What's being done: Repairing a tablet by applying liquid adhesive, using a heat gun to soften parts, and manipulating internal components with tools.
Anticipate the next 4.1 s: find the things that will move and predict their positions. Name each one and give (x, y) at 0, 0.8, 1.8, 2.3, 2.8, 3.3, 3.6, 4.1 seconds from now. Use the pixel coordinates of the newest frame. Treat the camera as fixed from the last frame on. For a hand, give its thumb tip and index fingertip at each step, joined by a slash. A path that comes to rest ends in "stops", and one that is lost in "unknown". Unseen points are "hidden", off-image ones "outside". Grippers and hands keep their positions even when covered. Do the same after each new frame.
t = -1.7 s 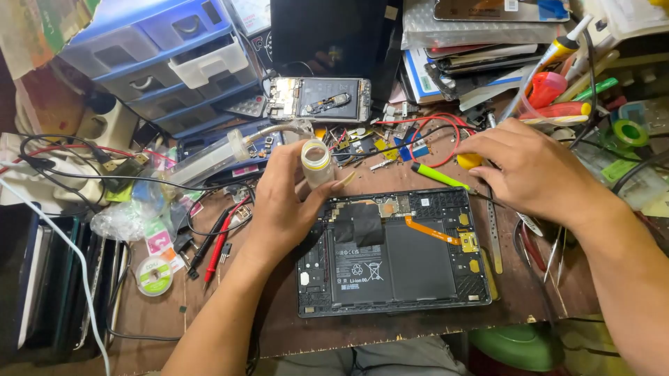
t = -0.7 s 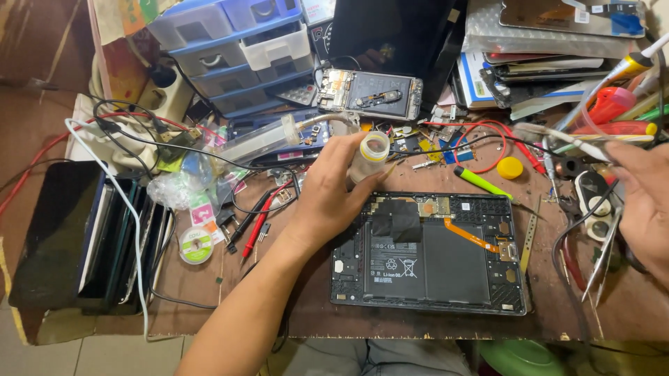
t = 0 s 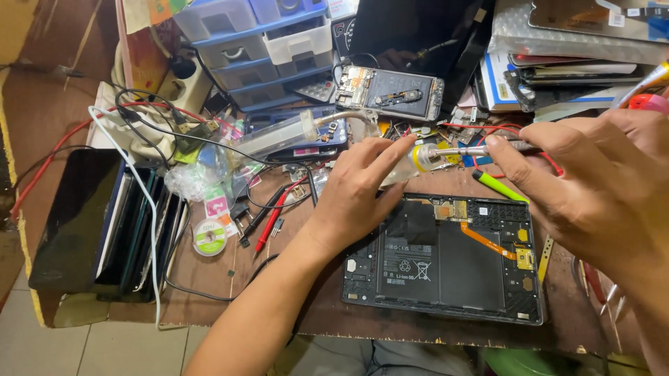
small clear plastic bottle: (409, 164) (412, 164) (385, 147) stops
white toothbrush: (493, 148) (479, 154) (512, 131) (550, 153) (544, 169) (544, 175) stops
left hand: (399, 179)/(410, 137) (397, 178)/(412, 139) (403, 164)/(386, 126) (397, 164)/(382, 133) (403, 172)/(381, 126) (386, 177)/(344, 124) (421, 315)/(430, 269) (399, 305)/(416, 228)
right hand: (518, 148)/(491, 140) (490, 155)/(466, 153) (537, 130)/(532, 119) (570, 157)/(567, 145) (555, 171)/(555, 159) (540, 176)/(548, 162) (547, 175)/(551, 165) (541, 177)/(547, 164)

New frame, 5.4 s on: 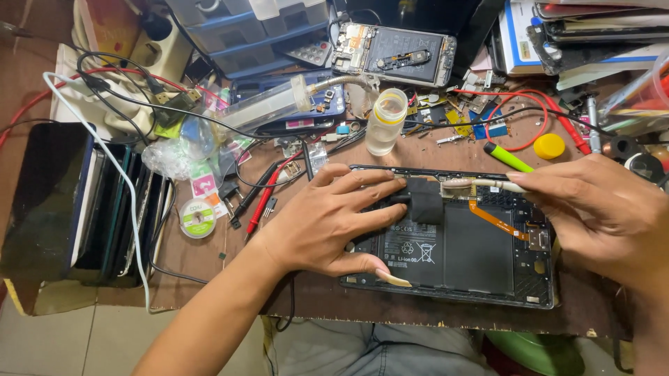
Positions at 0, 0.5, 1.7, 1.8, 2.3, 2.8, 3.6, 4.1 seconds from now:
white toothbrush: (512, 187) (539, 174) (482, 188) (480, 189) (486, 186) (495, 183) (482, 189) (490, 185)
black film flap on the tablet board: (425, 202) (425, 202) (426, 170) stops
left hand: (391, 275)/(401, 212) (402, 302)/(426, 246) (407, 284)/(429, 219) stops
right hand: (523, 196)/(520, 177) (546, 177)/(543, 163) (505, 192)/(483, 185) (502, 191)/(480, 187) (519, 186)/(485, 179) (545, 187)/(495, 178) (489, 199)/(476, 184) (518, 189)/(489, 178)

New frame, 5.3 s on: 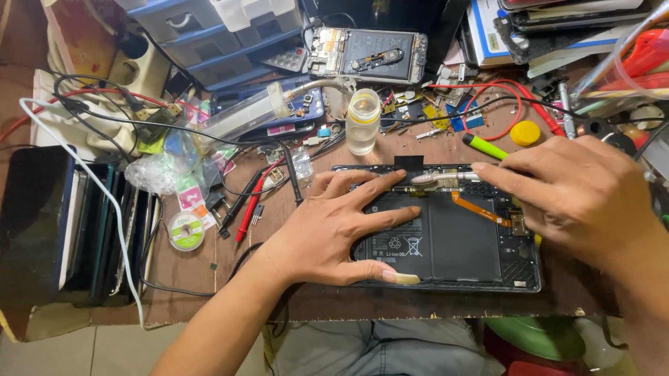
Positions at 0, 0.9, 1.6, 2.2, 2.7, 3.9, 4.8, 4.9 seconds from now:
white toothbrush: (483, 175) (478, 178) (460, 182) (485, 178) (465, 182) (462, 182) (470, 182) (462, 183)
right hand: (545, 173)/(483, 168) (527, 179)/(476, 173) (466, 191)/(454, 177) (536, 182)/(484, 173) (486, 186)/(459, 177) (473, 194)/(452, 178) (507, 185)/(468, 177) (471, 193)/(455, 179)

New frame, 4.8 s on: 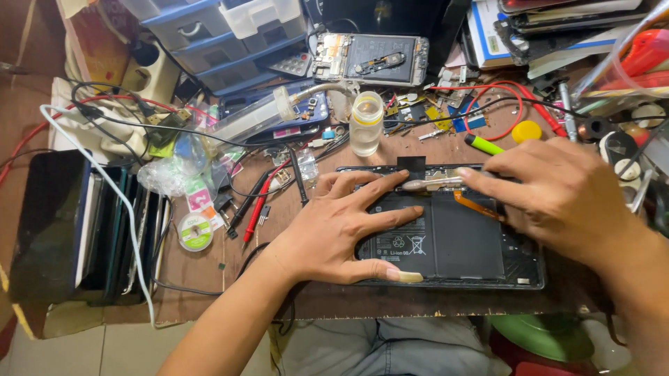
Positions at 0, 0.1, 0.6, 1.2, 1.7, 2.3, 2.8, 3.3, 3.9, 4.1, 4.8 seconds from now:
white toothbrush: (471, 180) (464, 181) (568, 164) (588, 171) (596, 160) (552, 178) (462, 184) (477, 180) (475, 180) (469, 176) (461, 182)
right hand: (508, 183)/(469, 175) (473, 191)/(456, 177) (574, 168)/(574, 155) (599, 179)/(595, 159) (611, 173)/(607, 153) (569, 184)/(559, 170) (498, 186)/(457, 182) (528, 188)/(479, 177) (525, 181)/(475, 180) (508, 174)/(471, 174) (477, 187)/(457, 178)

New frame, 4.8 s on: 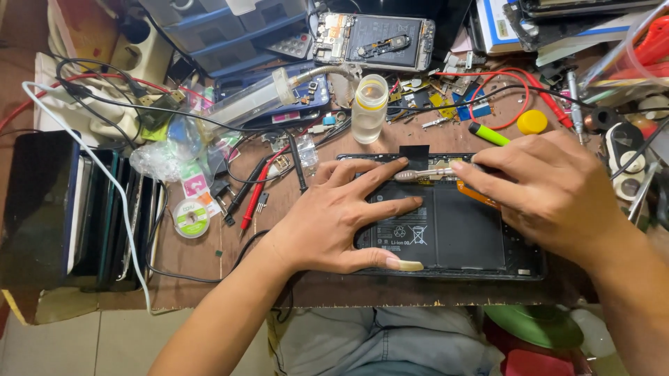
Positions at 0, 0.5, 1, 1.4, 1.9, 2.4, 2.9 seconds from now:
white toothbrush: (464, 171) (492, 170) (603, 177) (597, 155) (560, 168) (500, 163) (496, 172)
right hand: (480, 177)/(460, 167) (530, 183)/(489, 165) (611, 181)/(610, 166) (609, 177)/(613, 148) (575, 184)/(569, 161) (543, 173)/(490, 155) (531, 182)/(490, 166)

